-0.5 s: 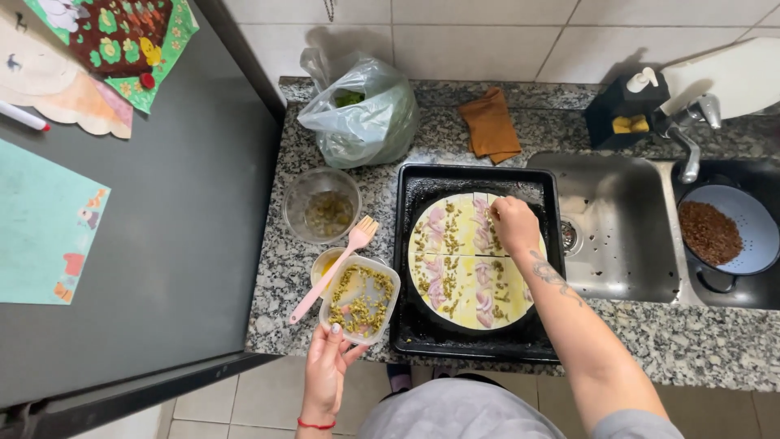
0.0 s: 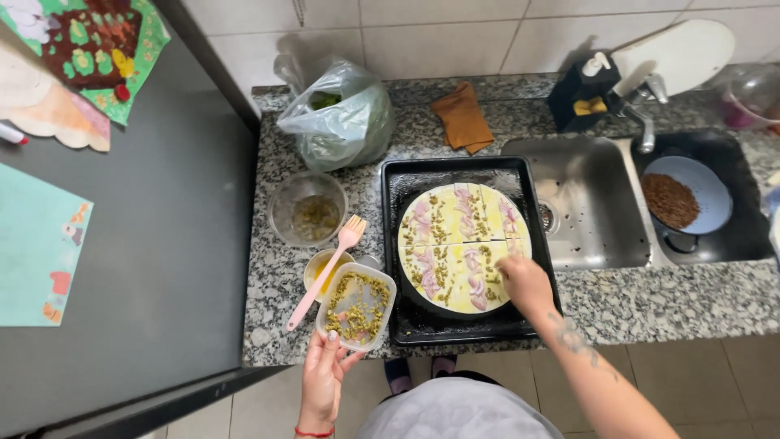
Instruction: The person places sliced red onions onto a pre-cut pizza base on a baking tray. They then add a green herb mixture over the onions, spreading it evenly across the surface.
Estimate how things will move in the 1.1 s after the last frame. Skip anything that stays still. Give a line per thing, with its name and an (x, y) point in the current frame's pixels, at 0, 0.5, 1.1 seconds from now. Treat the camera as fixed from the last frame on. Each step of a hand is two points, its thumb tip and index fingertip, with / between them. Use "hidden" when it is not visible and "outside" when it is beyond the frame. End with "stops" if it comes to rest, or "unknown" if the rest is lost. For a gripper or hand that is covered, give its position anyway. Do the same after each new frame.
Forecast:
square plastic container of chopped green topping: (356, 306) (409, 306) (670, 348)
left hand: (332, 335)/(338, 320) (382, 323)/(379, 332) (628, 352)/(621, 357)
right hand: (508, 273)/(497, 270) (514, 287)/(516, 292) (734, 393)/(716, 370)

